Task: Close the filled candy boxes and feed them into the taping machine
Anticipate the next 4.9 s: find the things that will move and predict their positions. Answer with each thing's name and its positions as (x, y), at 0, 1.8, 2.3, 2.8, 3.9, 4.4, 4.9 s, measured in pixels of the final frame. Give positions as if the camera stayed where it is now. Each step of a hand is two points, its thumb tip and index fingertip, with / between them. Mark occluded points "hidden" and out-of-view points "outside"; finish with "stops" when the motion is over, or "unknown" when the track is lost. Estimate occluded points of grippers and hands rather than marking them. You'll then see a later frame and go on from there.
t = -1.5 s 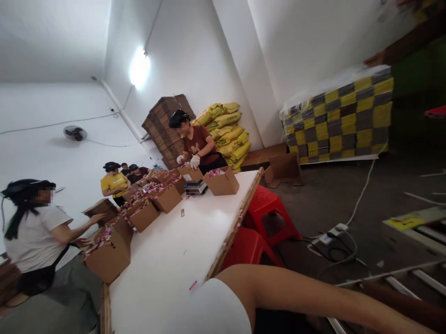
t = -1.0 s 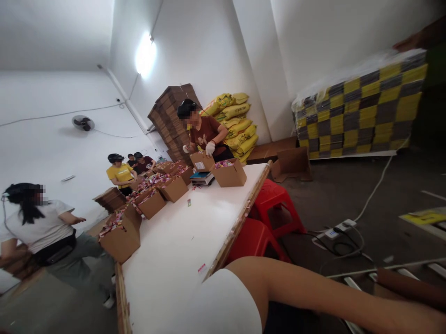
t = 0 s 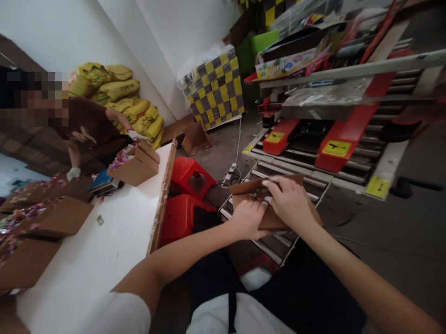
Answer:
cardboard candy box: (273, 204) hidden (275, 143) hidden hidden hidden hidden
cardboard candy box: (132, 169) (132, 169) (127, 174) (120, 197) (129, 257) (194, 230) (265, 200)
left hand: (273, 234)/(265, 205) (221, 185)/(217, 173) (132, 176)/(130, 170) (105, 202)/(109, 202) unknown

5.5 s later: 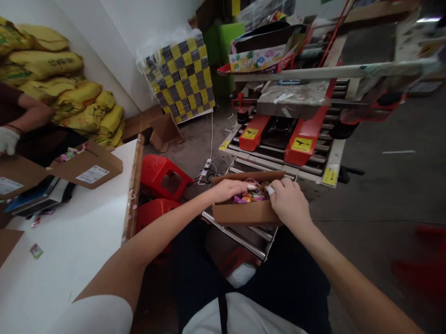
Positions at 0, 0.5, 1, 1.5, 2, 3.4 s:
cardboard candy box: (247, 199) (247, 203) (247, 199) (247, 197) (249, 205) (252, 209)
left hand: (245, 186)/(256, 187) (249, 219)/(248, 210) (255, 215)/(252, 193) (264, 213)/(246, 199) (241, 194)/(239, 185) (247, 225)/(242, 185)
right hand: (271, 188)/(270, 189) (272, 188)/(271, 188) (271, 189)/(268, 187) (258, 193)/(253, 195) (263, 194)/(248, 186) (259, 188)/(261, 189)

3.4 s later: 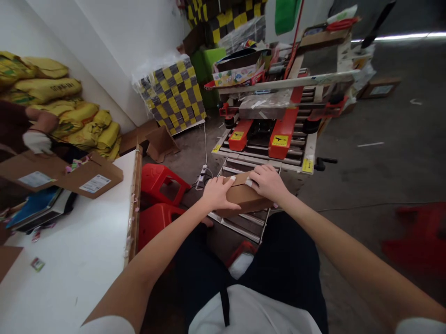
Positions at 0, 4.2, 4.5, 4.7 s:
cardboard candy box: (91, 176) (204, 205) (244, 194) (245, 192)
right hand: (248, 179)/(250, 179) (231, 201)/(237, 183) (272, 185)/(276, 174) (271, 186)/(274, 177)

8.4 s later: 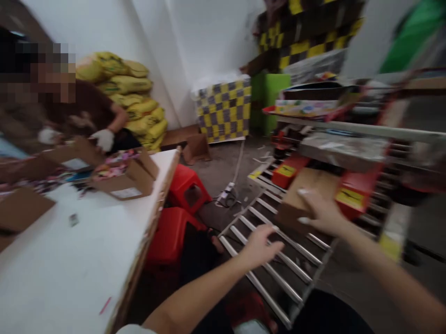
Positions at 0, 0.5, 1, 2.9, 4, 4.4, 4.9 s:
cardboard candy box: (308, 199) (306, 180) hidden hidden hidden hidden hidden
cardboard candy box: (123, 179) (115, 180) (115, 185) (283, 252) (278, 240) (278, 247) (272, 249)
left hand: (281, 244)/(281, 228) (134, 177)/(123, 171) (122, 179)/(118, 184) unknown
right hand: (298, 215)/(297, 192) (265, 251)/(263, 235) (253, 271)/(245, 257) (342, 270)/(358, 246) (309, 235)/(310, 238) (289, 244)/(286, 239) (287, 238)/(293, 216)

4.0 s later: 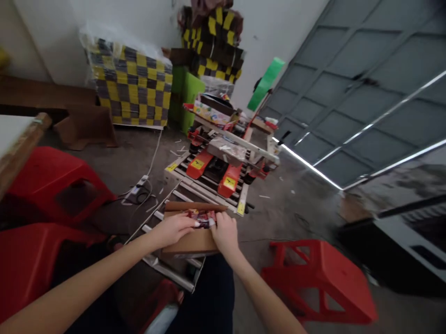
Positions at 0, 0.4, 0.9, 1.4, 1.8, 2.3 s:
cardboard candy box: (193, 230) (192, 230) (189, 230) (190, 236) (197, 220) (202, 218)
left hand: (193, 230)/(200, 227) (188, 223)/(196, 214) (188, 225)/(196, 222) (194, 250)/(191, 215) (196, 230)/(191, 208) (201, 258)/(197, 219)
right hand: (213, 218)/(213, 220) (200, 229)/(198, 226) (198, 225)/(204, 205) (198, 227)/(202, 228) (197, 229)/(200, 210) (190, 259)/(198, 217)

